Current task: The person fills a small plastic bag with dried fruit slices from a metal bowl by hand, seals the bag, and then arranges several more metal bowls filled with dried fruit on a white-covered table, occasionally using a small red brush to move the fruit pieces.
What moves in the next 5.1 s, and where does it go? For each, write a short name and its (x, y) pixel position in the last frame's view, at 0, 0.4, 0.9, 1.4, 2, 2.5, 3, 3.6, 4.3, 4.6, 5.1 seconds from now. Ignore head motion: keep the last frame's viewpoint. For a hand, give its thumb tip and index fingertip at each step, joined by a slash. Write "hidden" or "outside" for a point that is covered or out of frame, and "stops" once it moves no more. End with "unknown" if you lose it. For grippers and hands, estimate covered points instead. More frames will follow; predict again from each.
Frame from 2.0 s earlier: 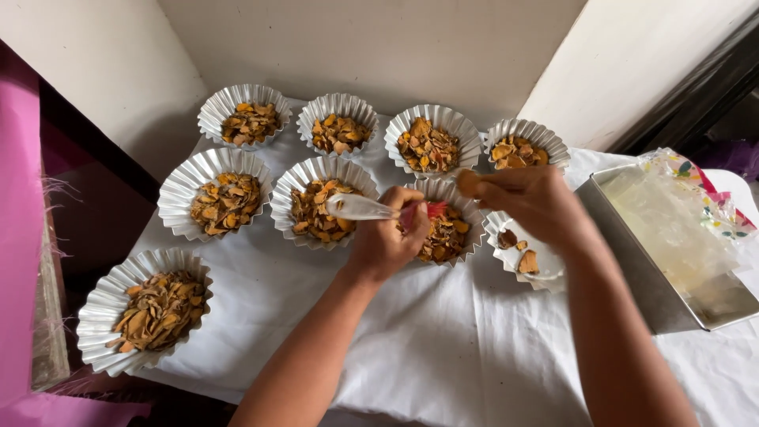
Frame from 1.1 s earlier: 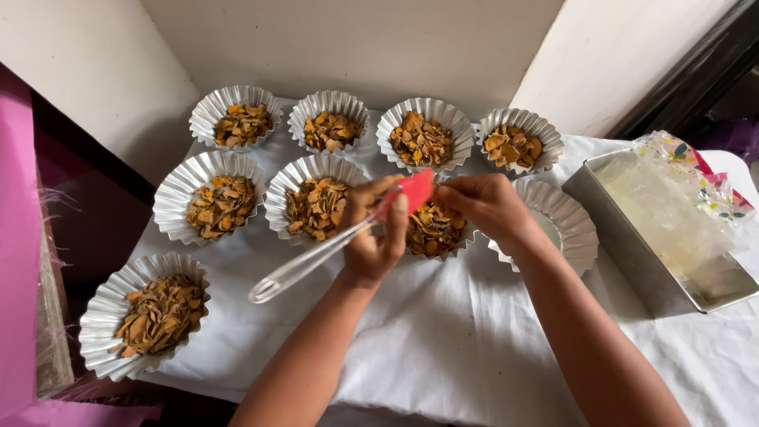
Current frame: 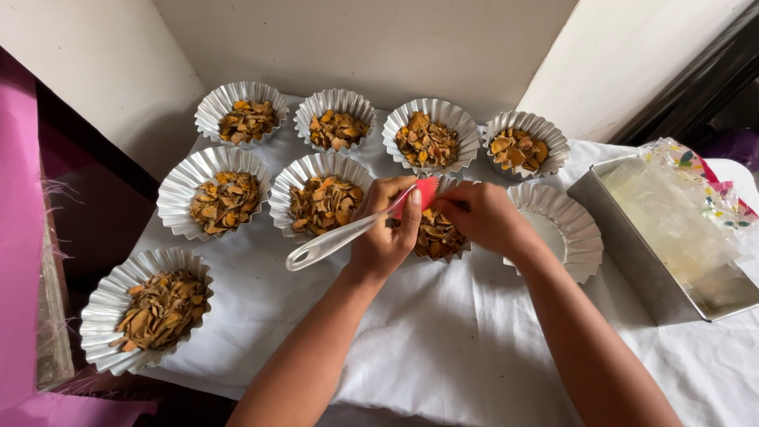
red silicone brush with clear handle: (365, 223) (366, 205) (365, 204) (363, 229) (373, 206) (366, 207) (364, 212) (356, 207) (360, 215) (352, 224) (352, 204)
dried fruit slice: hidden hidden hidden hidden hidden hidden hidden hidden (461, 205) (448, 204) (522, 203)
left hand: (417, 195)/(414, 180) (417, 192)/(415, 183) (409, 187)/(407, 177) (414, 200)/(413, 185) (418, 195)/(414, 183) (414, 192)/(413, 181) (411, 194)/(410, 185) (406, 187)/(402, 178) (409, 191)/(408, 179) (406, 197)/(403, 184) (401, 183)/(397, 172)
right hand: (436, 208)/(435, 203) (488, 210)/(486, 213) (444, 236)/(441, 221) (444, 203)/(440, 201) (527, 207)/(537, 211) (441, 236)/(438, 231) (460, 204)/(456, 208) (482, 211)/(480, 206) (472, 201)/(469, 194) (453, 208)/(455, 195) (529, 211)/(525, 199)

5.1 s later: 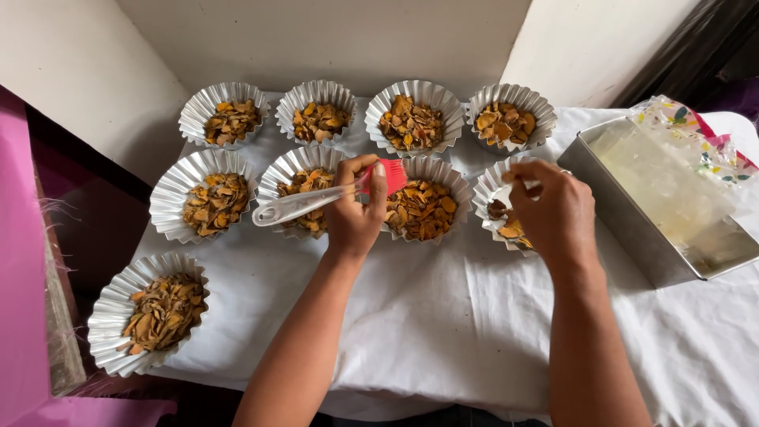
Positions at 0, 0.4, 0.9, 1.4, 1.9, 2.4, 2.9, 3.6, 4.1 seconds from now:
red silicone brush with clear handle: (332, 195) (335, 193) (343, 196) (362, 220) (349, 200) (343, 196) (359, 203) (341, 196) (341, 195)
left hand: (380, 169)/(375, 158) (383, 168)/(378, 158) (390, 174)/(388, 163) (419, 198)/(415, 182) (399, 179)/(393, 166) (393, 174)/(389, 165) (416, 188)/(413, 179) (389, 174)/(386, 166) (390, 175)/(388, 167)
right hand: (514, 185)/(510, 173) (451, 205)/(450, 194) (450, 192)/(452, 190) (445, 187)/(443, 182) (457, 200)/(451, 190) (435, 218)/(429, 210) (448, 199)/(449, 178) (417, 229)/(425, 235) (431, 233)/(424, 205)

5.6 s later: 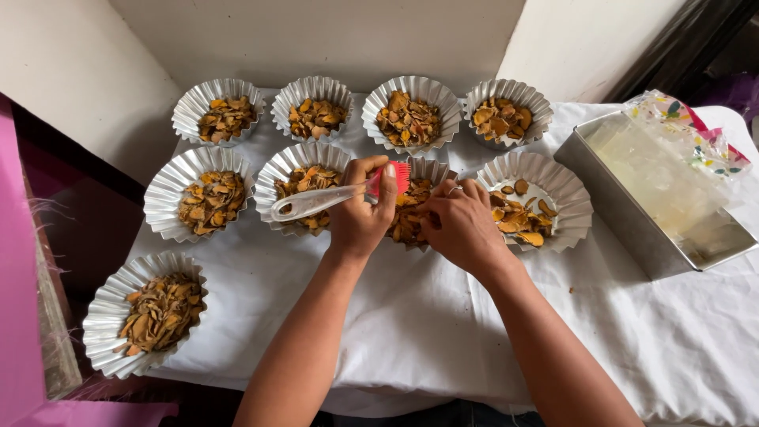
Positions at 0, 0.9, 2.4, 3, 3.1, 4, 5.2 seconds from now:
red silicone brush with clear handle: (343, 193) (363, 221) (331, 208) (344, 207) (353, 208) (345, 201) (372, 213)
left hand: (389, 170)/(386, 159) (414, 191)/(413, 179) (389, 174)/(386, 161) (395, 181)/(390, 167) (403, 182)/(397, 170) (391, 174)/(390, 165) (414, 192)/(415, 182)
right hand: (422, 223)/(424, 218) (449, 179)/(448, 175) (438, 202)/(441, 201) (523, 200)/(533, 213) (507, 197)/(518, 213) (422, 223)/(428, 213) (437, 202)/(444, 189)

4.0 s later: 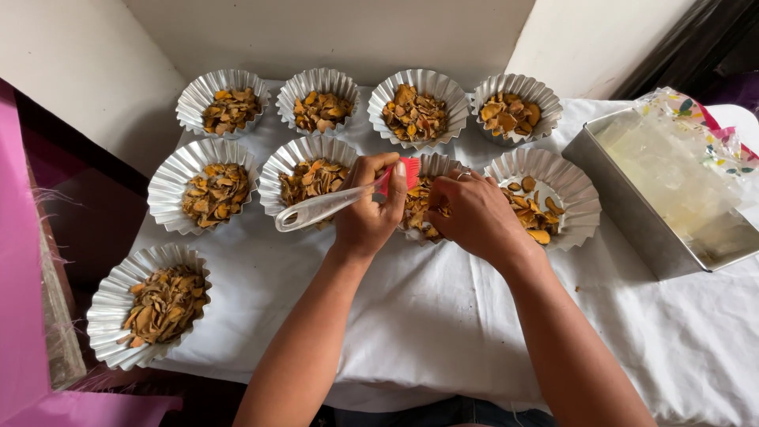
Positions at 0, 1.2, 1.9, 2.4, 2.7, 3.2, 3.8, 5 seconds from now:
red silicone brush with clear handle: (351, 195) (378, 206) (394, 202) (377, 191) (380, 192) (373, 197) (369, 192) (348, 198)
dried fruit slice: hidden hidden hidden hidden hidden (440, 191) (462, 178) hidden
left hand: (399, 167)/(398, 158) (422, 187)/(423, 176) (431, 185)/(433, 178) (416, 171)/(414, 163) (418, 171)/(416, 164) (418, 173)/(415, 163) (419, 180)/(417, 170) (400, 170)/(398, 157)
right hand: (428, 218)/(434, 208) (444, 196)/(451, 184) (510, 196)/(518, 183) (438, 214)/(443, 207) (436, 212)/(441, 207) (444, 193)/(444, 187) (465, 173)/(466, 173) (445, 212)/(440, 204)

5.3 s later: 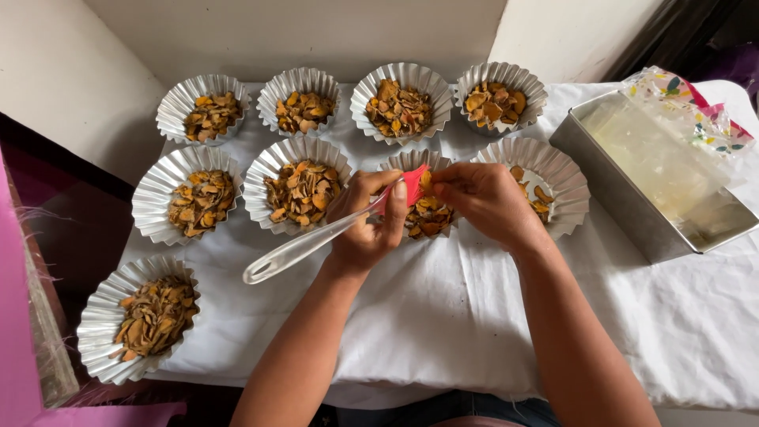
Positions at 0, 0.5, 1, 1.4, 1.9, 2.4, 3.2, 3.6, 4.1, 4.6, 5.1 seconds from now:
red silicone brush with clear handle: (340, 224) (358, 197) (339, 189) (343, 189) (336, 202) (342, 197) (335, 195) (320, 205) (321, 198) (330, 196) (331, 195)
dried fruit slice: hidden hidden hidden hidden hidden hidden hidden (420, 180) (495, 174) hidden hidden
left hand: (402, 184)/(400, 175) (414, 178)/(412, 169) (386, 166)/(381, 157) (386, 165)/(382, 156) (399, 178)/(398, 166) (392, 171)/(388, 158) (380, 165)/(376, 154) (376, 168)/(372, 153) (372, 165)/(367, 152) (377, 164)/(371, 150) (379, 163)/(373, 150)
right hand: (432, 190)/(428, 183) (442, 190)/(447, 147) (471, 187)/(480, 167) (425, 219)/(431, 209) (436, 185)/(435, 178) (492, 173)/(495, 163) (416, 208)/(413, 212) (438, 193)/(431, 188) (513, 184)/(505, 183) (475, 191)/(470, 188) (429, 206)/(435, 204)

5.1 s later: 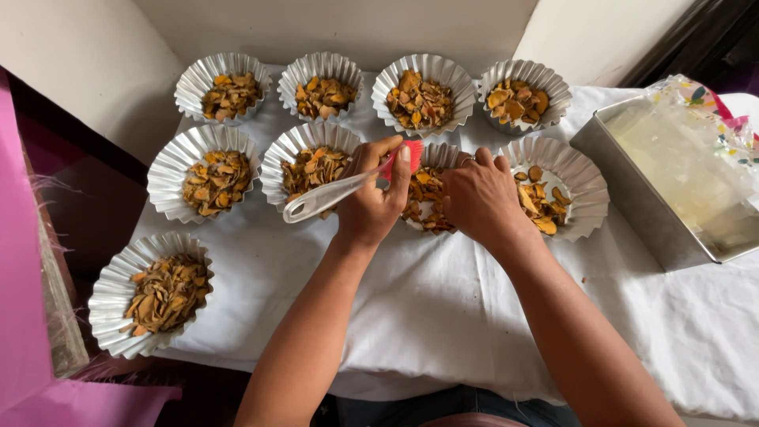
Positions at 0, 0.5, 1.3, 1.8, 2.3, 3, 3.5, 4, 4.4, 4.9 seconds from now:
red silicone brush with clear handle: (356, 181) (365, 212) (367, 184) (366, 182) (360, 182) (340, 186) (342, 174) (338, 178) (341, 177) (340, 164)
dried fruit slice: hidden hidden hidden hidden (441, 177) (457, 161) hidden hidden hidden hidden
left hand: (407, 152)/(401, 139) (433, 184)/(430, 171) (414, 159)/(408, 146) (413, 157)/(409, 144) (411, 156)/(409, 143) (404, 160)/(403, 148) (401, 155)/(397, 143) (394, 147)/(390, 137) (397, 149)/(394, 137) (398, 149)/(397, 144)
right hand: (447, 201)/(453, 199) (456, 181)/(458, 178) (530, 184)/(556, 197) (459, 209)/(456, 209) (452, 189)/(447, 180) (468, 157)/(468, 150) (549, 175)/(556, 170) (438, 178)/(436, 171) (434, 184)/(438, 182) (456, 188)/(464, 169)

